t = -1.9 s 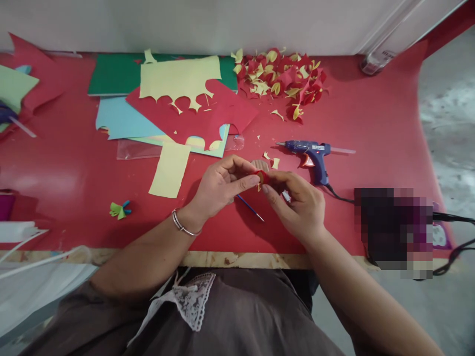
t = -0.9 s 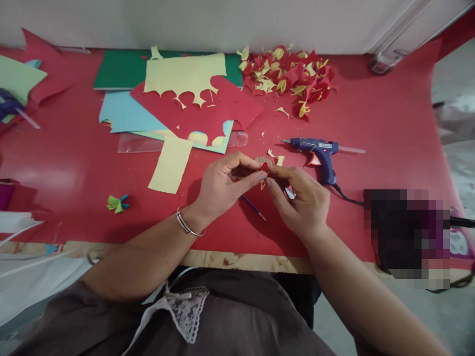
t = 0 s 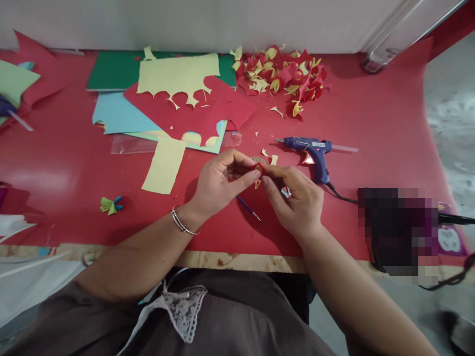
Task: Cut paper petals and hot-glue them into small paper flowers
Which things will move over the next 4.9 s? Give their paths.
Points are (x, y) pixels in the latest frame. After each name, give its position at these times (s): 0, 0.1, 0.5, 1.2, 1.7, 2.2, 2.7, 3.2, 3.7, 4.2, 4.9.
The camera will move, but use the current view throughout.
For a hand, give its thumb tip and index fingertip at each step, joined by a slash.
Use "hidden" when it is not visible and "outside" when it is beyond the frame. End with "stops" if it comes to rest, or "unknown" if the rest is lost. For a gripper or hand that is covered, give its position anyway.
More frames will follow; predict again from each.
red paper flower: (259, 169) (257, 170) (255, 169) (258, 172) (259, 176) (254, 180) (245, 184) stops
left hand: (267, 176)/(251, 171) (268, 178)/(251, 170) (268, 177)/(248, 167) (263, 178)/(252, 170) (258, 182)/(254, 171) (251, 182)/(251, 177) (241, 186)/(245, 183) (242, 184)/(242, 183) (244, 182)/(241, 180) (251, 182)/(244, 177) (253, 184)/(246, 178)
right hand: (265, 179)/(258, 171) (264, 179)/(257, 171) (262, 181)/(256, 170) (266, 179)/(258, 175) (268, 179)/(261, 176) (264, 181)/(258, 179) (258, 188)/(250, 188) (255, 190)/(249, 191) (254, 193)/(248, 193) (253, 194)/(248, 194) (252, 197)/(242, 193)

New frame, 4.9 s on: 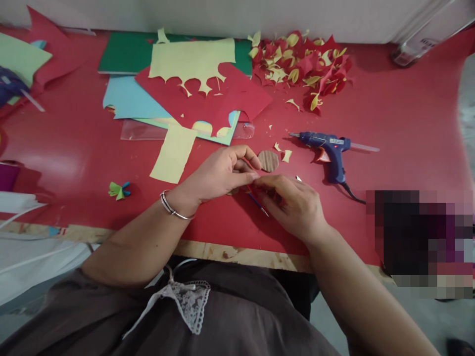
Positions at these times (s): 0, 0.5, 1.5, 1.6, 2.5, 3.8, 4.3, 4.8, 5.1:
red paper flower: (257, 178) (260, 179) (259, 180) (260, 179) (262, 178) stops
left hand: (265, 178)/(258, 171) (261, 180)/(268, 173) (255, 179)/(251, 176) (256, 180)/(253, 177) (258, 175)/(257, 172) (259, 184)/(261, 183) (260, 187)/(259, 183) (261, 187)/(261, 185) (256, 181)/(260, 184)
right hand: (263, 192)/(253, 187) (259, 193)/(251, 193) (266, 186)/(264, 187) stops

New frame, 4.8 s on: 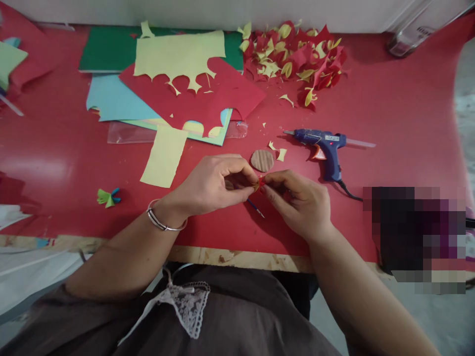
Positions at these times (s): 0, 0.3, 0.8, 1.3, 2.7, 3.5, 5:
red paper flower: (260, 183) (259, 181) (256, 182) (254, 182) (257, 176) (253, 166) (249, 158)
thin yellow paper stamen: (257, 186) (256, 184) hidden hidden hidden (263, 176) (263, 176)
blue hot glue gun: (327, 141) (327, 141) (327, 141) (327, 141) (327, 141) (327, 141) (308, 151)
left hand: (255, 190)/(255, 188) (250, 184)/(254, 186) (251, 179)/(253, 184) (247, 180)/(246, 187) (253, 176)/(249, 184) (243, 167)/(244, 173) (239, 161)/(240, 167)
right hand: (264, 186)/(261, 185) (263, 184)/(260, 186) (262, 184)/(257, 186) (260, 186)/(254, 186) (262, 183)/(254, 182) (309, 176)/(308, 171) (299, 175)/(323, 165)

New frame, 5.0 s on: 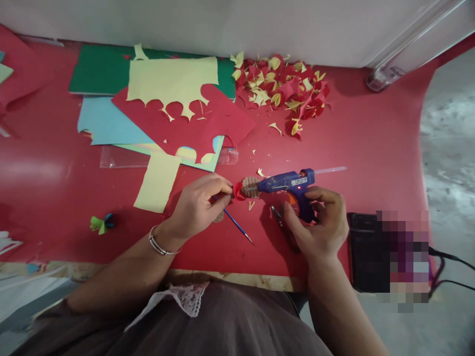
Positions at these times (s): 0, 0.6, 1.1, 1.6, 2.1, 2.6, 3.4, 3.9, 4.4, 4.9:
red paper flower: (238, 191) (240, 192) (240, 192) (240, 192) (240, 192) (240, 193) (234, 189) (238, 196) (241, 199) (244, 204)
blue hot glue gun: (292, 184) (285, 187) (284, 187) (284, 186) (283, 186) (282, 186) (317, 172) stops
left hand: (230, 193)/(230, 200) (231, 193)/(233, 201) (231, 193)/(234, 201) (232, 192)/(234, 201) (232, 192)/(234, 201) (232, 194)/(233, 203) (227, 191)/(227, 192) (231, 197)/(233, 204) (233, 199)/(235, 206) (237, 203)/(239, 209)
right hand: (284, 204)/(304, 198) (283, 205)/(297, 198) (284, 204)/(296, 199) (284, 204)/(295, 198) (285, 203)/(295, 199) (284, 203)/(295, 201) (306, 188)/(325, 187) (260, 205)/(255, 201) (262, 206)/(256, 206) (261, 210)/(253, 209)

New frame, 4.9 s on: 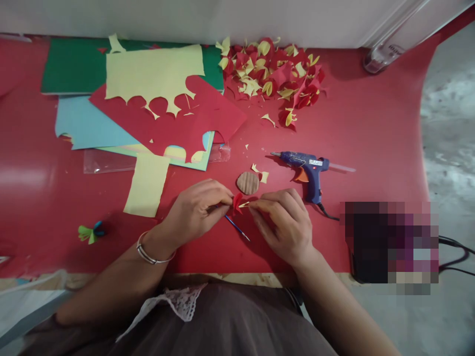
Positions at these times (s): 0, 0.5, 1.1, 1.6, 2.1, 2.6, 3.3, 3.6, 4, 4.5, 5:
red paper flower: (237, 204) (239, 205) (237, 198) (238, 192) (247, 206) (249, 207) (245, 200) (242, 189) (253, 150) (278, 152) (307, 103)
thin yellow paper stamen: (244, 205) (244, 206) (241, 198) (243, 192) (251, 211) (251, 212) (250, 204) (249, 191) (263, 141) (288, 148) (308, 124)
left hand: (230, 202)/(232, 209) (231, 204)/(232, 211) (228, 198)/(230, 205) (226, 194)/(228, 199) (238, 210)/(241, 215) (241, 210)/(244, 218) (238, 204)/(240, 209) (230, 193)/(234, 196) (253, 160)/(235, 157) (277, 152)/(263, 155) (295, 103)/(295, 105)
right hand: (256, 208)/(247, 209) (253, 211)/(246, 209) (259, 209)/(254, 203) (262, 207)/(256, 204) (254, 212)/(253, 207) (257, 211)/(254, 212) (260, 209)/(256, 206) (277, 212)/(273, 210) (273, 217)/(267, 214) (267, 205)/(274, 179) (251, 207)/(246, 210)

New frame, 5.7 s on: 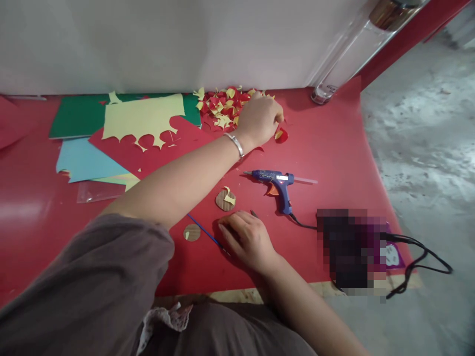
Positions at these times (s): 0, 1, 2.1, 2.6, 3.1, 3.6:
left hand: (268, 127)/(277, 130) (192, 239)/(194, 240) (134, 121)/(106, 105) unknown
right hand: (223, 225)/(220, 231) (241, 235)/(239, 236) (270, 237)/(272, 233) stops

